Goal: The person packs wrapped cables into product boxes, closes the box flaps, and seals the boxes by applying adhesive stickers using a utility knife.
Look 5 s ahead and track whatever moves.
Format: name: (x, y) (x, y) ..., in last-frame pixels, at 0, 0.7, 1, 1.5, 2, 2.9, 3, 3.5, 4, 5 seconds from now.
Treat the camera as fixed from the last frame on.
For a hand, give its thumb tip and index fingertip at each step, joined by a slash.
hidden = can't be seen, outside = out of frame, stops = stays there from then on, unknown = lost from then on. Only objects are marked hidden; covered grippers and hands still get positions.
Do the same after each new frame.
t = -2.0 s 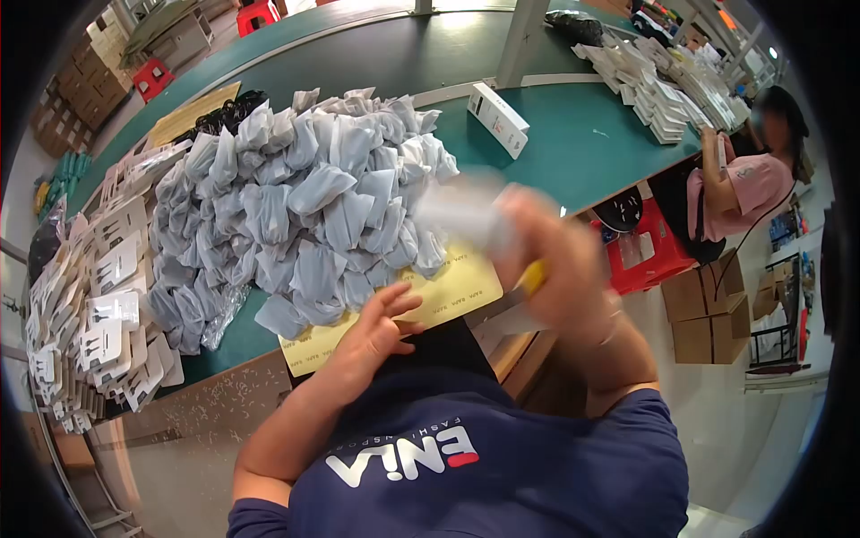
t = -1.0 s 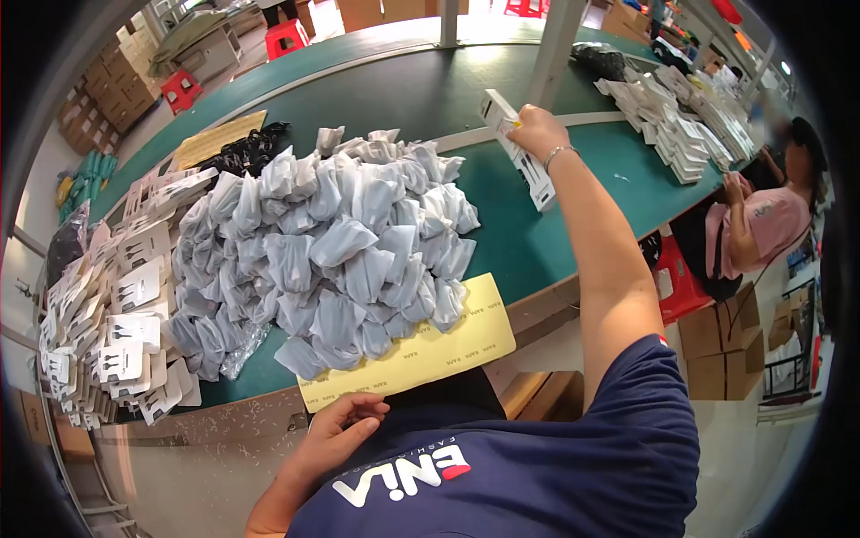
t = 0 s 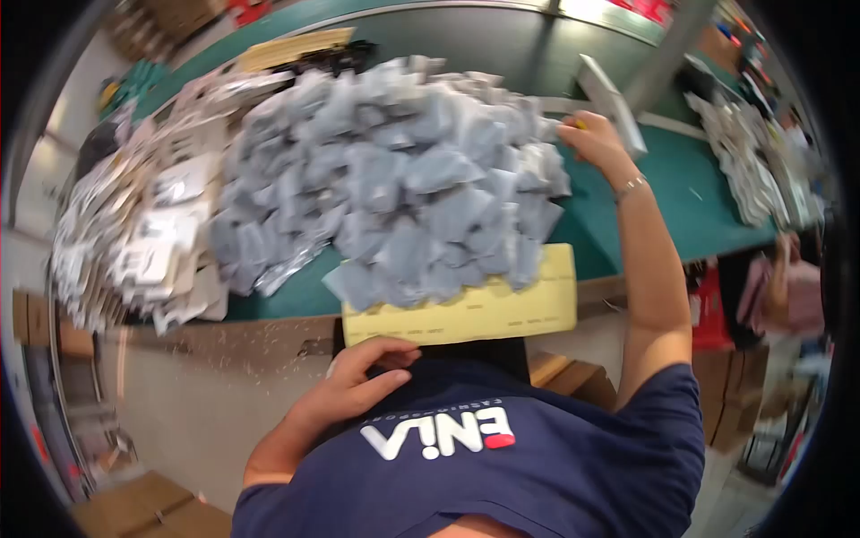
yellow utility knife: (578, 124) (593, 164) (601, 186) (538, 270) (571, 268) (451, 350) (447, 365) (454, 399) (446, 377) (440, 335)
white product box: hidden (156, 263) (162, 245) (106, 306) (373, 383) (392, 383) (389, 381) (404, 381) (386, 380) (394, 390)
cable in gray wrapper: hidden hidden (524, 265) (528, 253) (547, 257) (414, 346) hidden hidden hidden hidden
left hand: (403, 378)/(413, 352) (143, 298)/(137, 244) (151, 281)/(155, 233) (126, 311)/(85, 282) (366, 422)/(402, 364) (396, 422)/(423, 356) (399, 420)/(419, 356) (412, 397)/(386, 328) (399, 381)/(369, 342) (404, 394)/(374, 344)
right hand: (563, 132)/(563, 135) (563, 153)/(563, 155) (573, 187)/(575, 192) (516, 280)/(534, 246) (554, 285)/(553, 250) (415, 366)/(409, 339) (414, 373)/(405, 351) (436, 407)/(415, 375) (407, 369)/(406, 350) (406, 361)/(396, 349)

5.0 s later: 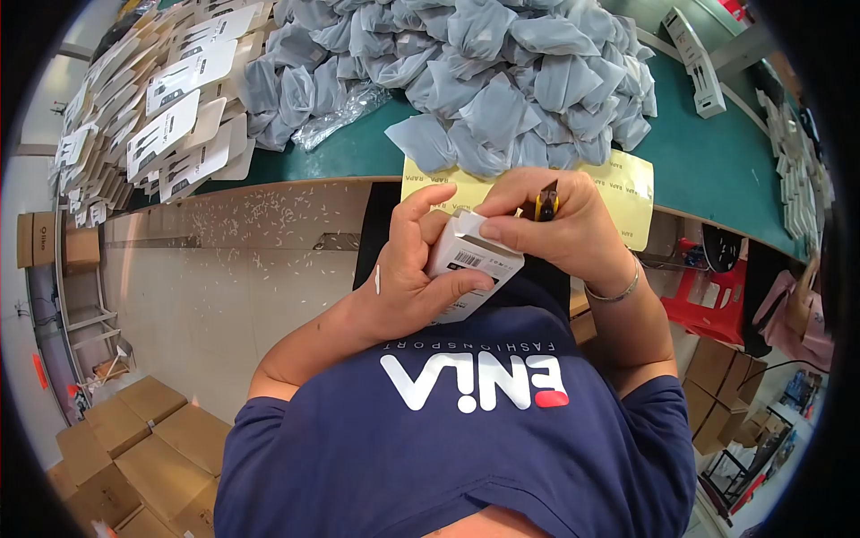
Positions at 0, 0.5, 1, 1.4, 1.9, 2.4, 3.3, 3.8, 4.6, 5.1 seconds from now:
yellow utility knife: (546, 204) (544, 255) (623, 198) (654, 172) (651, 175) (580, 205) (533, 191) (533, 250) (725, 144) (698, 102)
white product box: (470, 269) (463, 271) (484, 256) (585, 249) (586, 243) (494, 266) (460, 266) (460, 278) (691, 128) (683, 107)
left hand: (483, 277)/(458, 203) (463, 263)/(463, 205) (509, 241)/(509, 207) (608, 243)/(623, 218) (614, 234)/(621, 213) (518, 228)/(518, 198) (446, 224)/(449, 201) (462, 235)/(473, 190) (515, 211)/(529, 159) (141, 175)/(119, 130)
right hand: (494, 232)/(485, 213) (492, 255)/(481, 236) (674, 189)/(663, 201) (649, 166)/(659, 175) (639, 167)/(652, 176) (582, 216)/(581, 212) (514, 199)/(525, 179) (533, 250)/(518, 227) (706, 138)/(713, 99) (677, 91)/(680, 73)

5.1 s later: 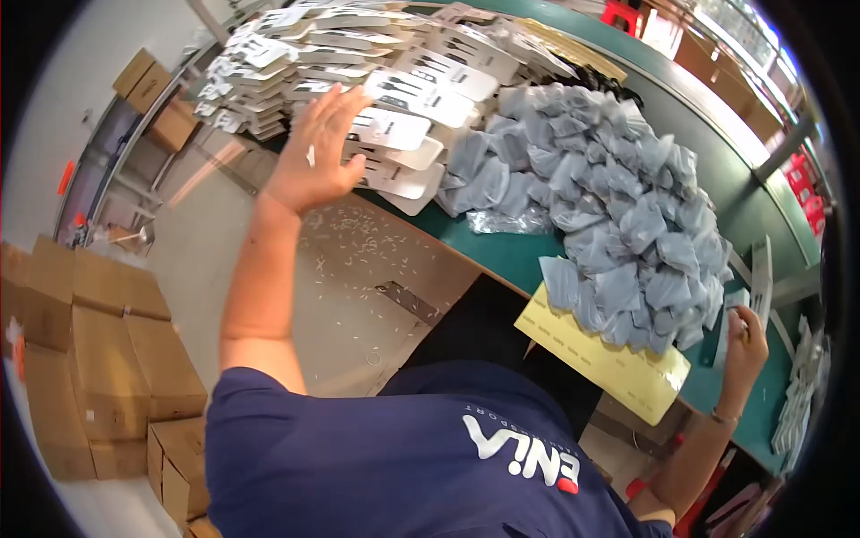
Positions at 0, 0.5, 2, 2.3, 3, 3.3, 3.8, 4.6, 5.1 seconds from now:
yellow utility knife: (743, 330) (714, 280) (603, 393) (613, 388) (602, 385) (616, 380) (638, 370) (611, 392) (617, 418)
white product box: (383, 129) (391, 119) (543, 359) (547, 332) (569, 377) (564, 375) (559, 388) (547, 389) (561, 392)
left hand: (348, 148)/(361, 96) (356, 145)/(386, 99) (534, 380)/(571, 354) (540, 351)/(560, 307) (561, 371)/(578, 326) (560, 373)/(576, 335) (562, 388)/(577, 349) (545, 378)/(568, 336) (565, 386)/(583, 363)
right hand: (733, 318)/(741, 305) (698, 274)/(704, 260) (596, 386)/(611, 346) (600, 386)/(623, 357) (592, 376)/(602, 371) (600, 371)/(604, 370) (598, 370)/(602, 354) (580, 379)/(580, 367) (591, 432)/(607, 390)

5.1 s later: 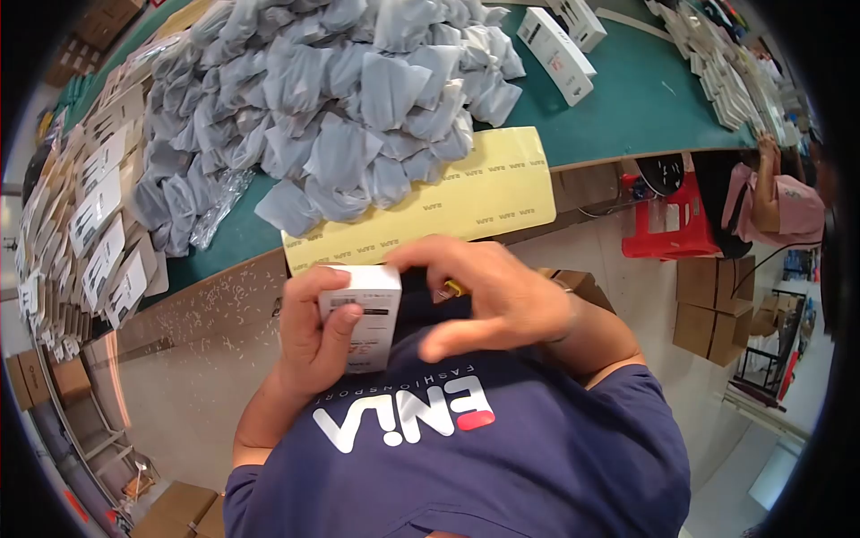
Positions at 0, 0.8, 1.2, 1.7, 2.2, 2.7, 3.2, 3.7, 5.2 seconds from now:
yellow utility knife: (450, 289) (592, 149) (572, 151) (512, 195) (365, 250) (412, 203) (417, 290) (546, 246) hidden
white product box: (556, 55) (556, 55) (556, 55) (556, 55) (556, 55) (556, 55) (556, 55) (556, 55) outside
white product box: (360, 319) (485, 246) (529, 220) (452, 260) (350, 315) (360, 314) (386, 319) (416, 294) (560, 22)
right hand: (427, 335)/(400, 274) (562, 148)/(568, 147) (551, 155)/(562, 155) (515, 202)/(521, 205) (379, 253)/(377, 248) (392, 235)/(386, 222) (400, 274)/(375, 268) (475, 283)/(452, 271) outside

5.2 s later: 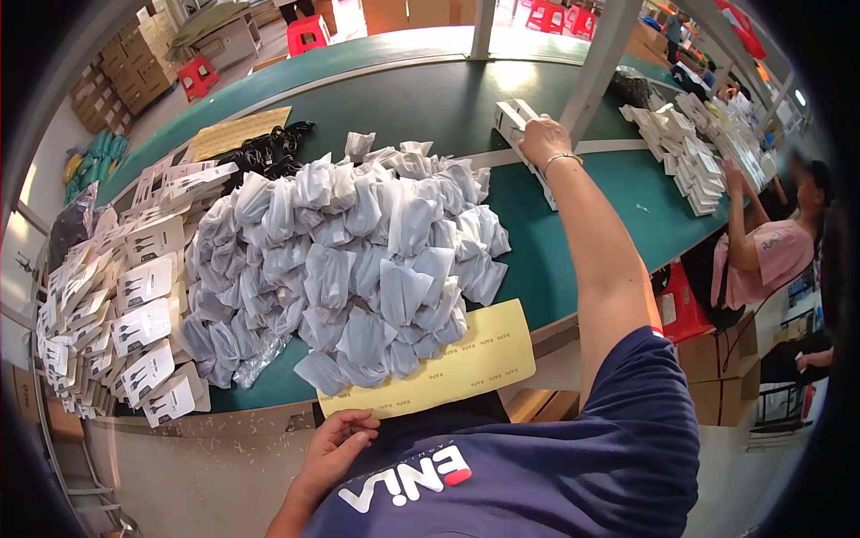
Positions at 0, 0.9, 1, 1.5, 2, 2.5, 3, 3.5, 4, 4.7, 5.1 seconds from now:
yellow utility knife: hidden hidden (429, 198) (497, 213) (510, 259) (422, 391) (377, 429) (313, 458) (365, 494) (387, 462) (392, 448)
white product box: hidden hidden hidden (140, 387) (146, 369) (163, 435) (188, 433) (294, 483) (317, 480) (340, 463) (350, 460)
cable in gray wrapper: hidden hidden (405, 211) (467, 182) (485, 209) (383, 354) (345, 415) (287, 467) hidden hidden hidden
left hand: (365, 438)/(367, 415) (284, 438)/(278, 424) (219, 431)/(206, 419) (159, 409)/(132, 392) (143, 391)/(125, 362) (187, 459)/(148, 439) (215, 448)/(181, 427) (282, 514)/(324, 468) (322, 504)/(347, 454) (353, 468)/(312, 430) (355, 460)/(332, 434)
right hand: (523, 136)/(532, 133) (417, 221)/(407, 206) (427, 226)/(409, 206) (470, 186)/(466, 166) (492, 207)/(483, 192) (388, 349)/(377, 324) (349, 414)/(331, 390) (302, 461)/(276, 461) (356, 479)/(322, 473) (359, 462)/(348, 447) (366, 453)/(357, 448)

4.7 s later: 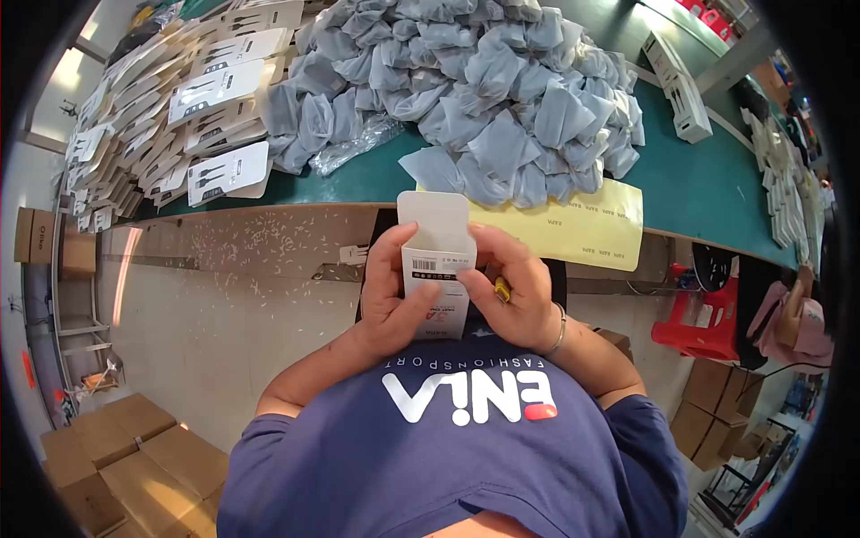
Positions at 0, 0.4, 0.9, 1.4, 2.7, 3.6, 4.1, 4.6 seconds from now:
yellow utility knife: (501, 288) (505, 277) (551, 256) (520, 242) hidden (654, 219) (641, 219) (661, 226)
white product box: (437, 276) (444, 279) (467, 285) (464, 294) (549, 286) (621, 257) (594, 269) (611, 266)
left hand: (442, 293)/(413, 224) (443, 285)/(431, 241) (463, 286)/(459, 241) (466, 296)/(452, 233) (531, 292)/(544, 262) (610, 260)/(623, 241) (594, 263)/(606, 234) (607, 266)/(621, 246)
right hand: (459, 282)/(461, 253) (469, 276)/(462, 265) (505, 244)/(503, 238) (476, 272)/(468, 258) (656, 234)/(650, 241) (639, 215)/(650, 217) (645, 218)/(654, 225) (651, 215)/(658, 221)

